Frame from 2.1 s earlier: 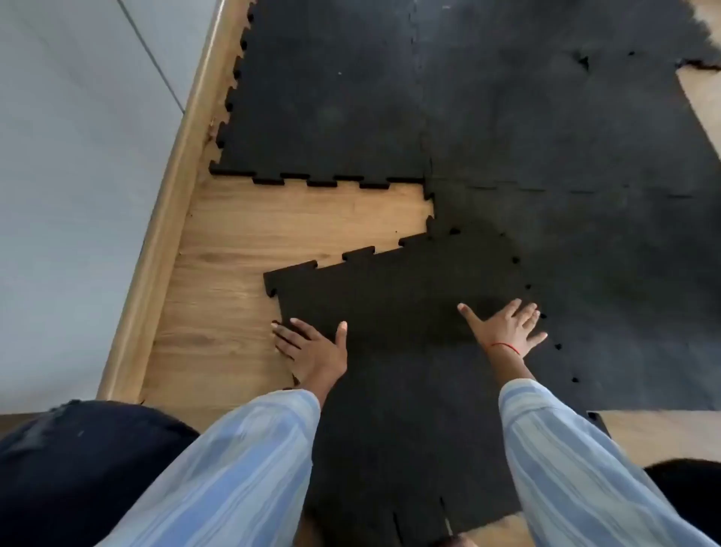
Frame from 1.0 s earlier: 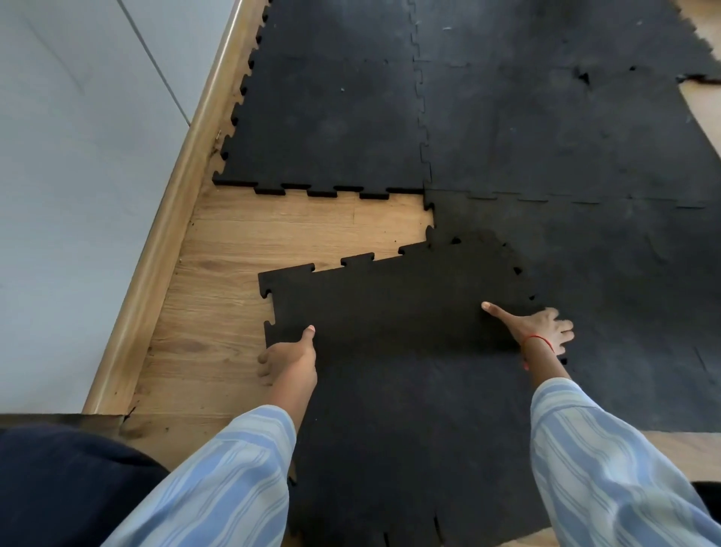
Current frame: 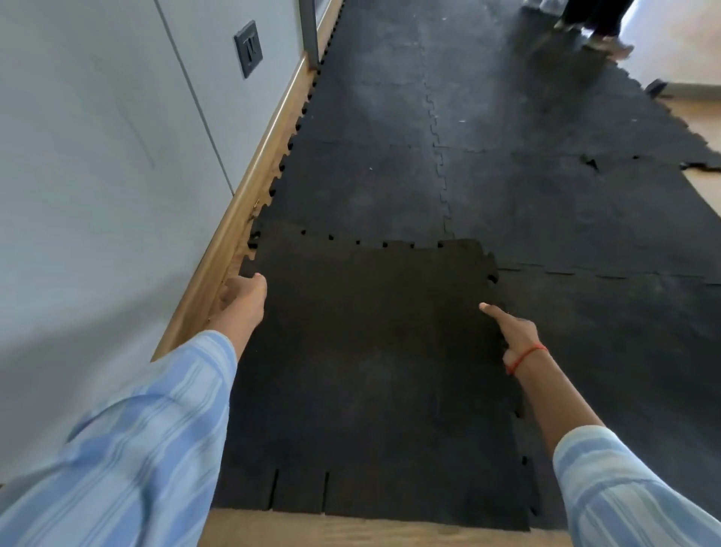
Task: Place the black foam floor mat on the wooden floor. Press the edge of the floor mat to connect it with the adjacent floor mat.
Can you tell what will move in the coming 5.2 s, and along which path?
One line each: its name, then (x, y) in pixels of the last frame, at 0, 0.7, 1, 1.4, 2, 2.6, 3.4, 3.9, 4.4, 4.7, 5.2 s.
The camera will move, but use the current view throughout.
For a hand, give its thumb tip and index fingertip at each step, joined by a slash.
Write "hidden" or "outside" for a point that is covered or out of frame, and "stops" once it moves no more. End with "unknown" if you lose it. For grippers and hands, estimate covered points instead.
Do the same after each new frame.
black interlocking foam floor mat: (372, 361) (353, 358) (356, 355) (363, 352) (354, 353) (343, 354) (350, 355) (350, 356) (345, 356) (341, 354) (341, 360)
left hand: (254, 275)/(231, 283) (329, 389)/(313, 327) (324, 382)/(317, 312) (325, 378)/(318, 309) (311, 372)/(310, 308) (309, 290)/(285, 236) (301, 292)/(281, 238) (299, 294)/(282, 243) (296, 293)/(281, 242) (295, 293)/(280, 241) (295, 295)/(284, 248)
right hand: (476, 306)/(484, 314) (413, 366)/(470, 333) (412, 340)/(478, 308) (411, 330)/(475, 297) (406, 333)/(464, 296) (382, 301)/(441, 276) (370, 294)/(393, 255) (364, 291)/(391, 253) (359, 294)/(390, 255) (370, 287)/(418, 259) (397, 276)/(449, 266)

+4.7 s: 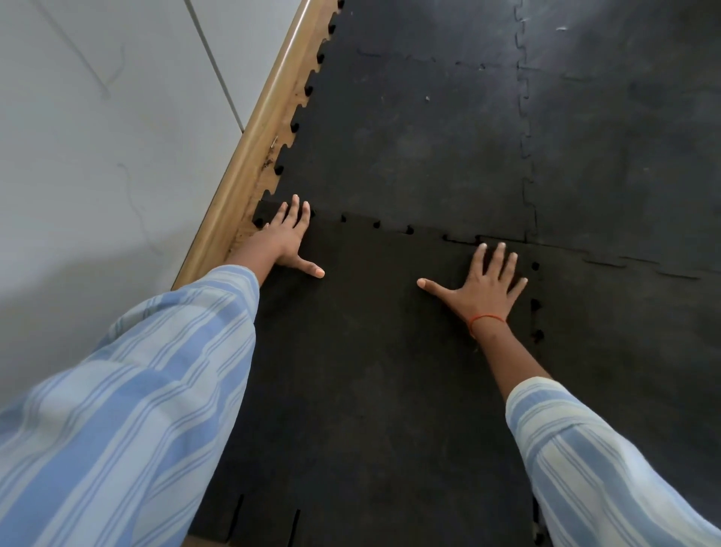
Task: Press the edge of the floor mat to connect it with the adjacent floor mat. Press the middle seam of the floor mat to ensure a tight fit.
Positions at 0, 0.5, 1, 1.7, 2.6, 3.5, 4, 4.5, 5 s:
left hand: (321, 276)/(303, 203) (320, 278)/(308, 212) (369, 270)/(345, 218) (379, 260)/(370, 223) (385, 254)/(366, 213) (405, 259)/(409, 226) (404, 264)/(410, 227) (407, 270)/(409, 229) (406, 269)/(410, 229)
right hand: (420, 281)/(487, 244) (456, 267)/(528, 257) (403, 273)/(430, 231) (396, 271)/(423, 236) (396, 268)/(422, 225) (410, 281)/(434, 224) (413, 285)/(435, 225) (423, 287)/(455, 244) (504, 271)/(548, 292)

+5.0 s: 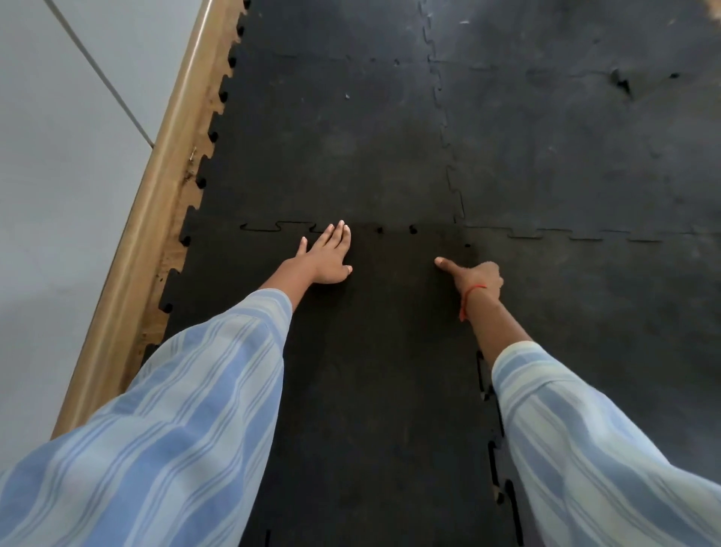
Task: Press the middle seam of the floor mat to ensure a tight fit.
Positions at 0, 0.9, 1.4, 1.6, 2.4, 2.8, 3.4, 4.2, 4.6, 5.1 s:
left hand: (347, 267)/(346, 227) (385, 269)/(369, 229) (348, 249)/(304, 213) (371, 255)/(349, 218) (473, 304)/(470, 255) (479, 337)/(468, 262) (478, 363)/(467, 276) (491, 401)/(470, 295) (488, 390)/(471, 310) (457, 355)/(471, 322)
right hand: (438, 256)/(480, 270) (407, 257)/(425, 228) (433, 281)/(464, 255) (430, 282)/(459, 259) (481, 326)/(508, 298) (477, 375)/(505, 309) (489, 425)/(513, 339) (502, 517)/(521, 394) (473, 495)/(514, 411) (444, 427)/(472, 396)

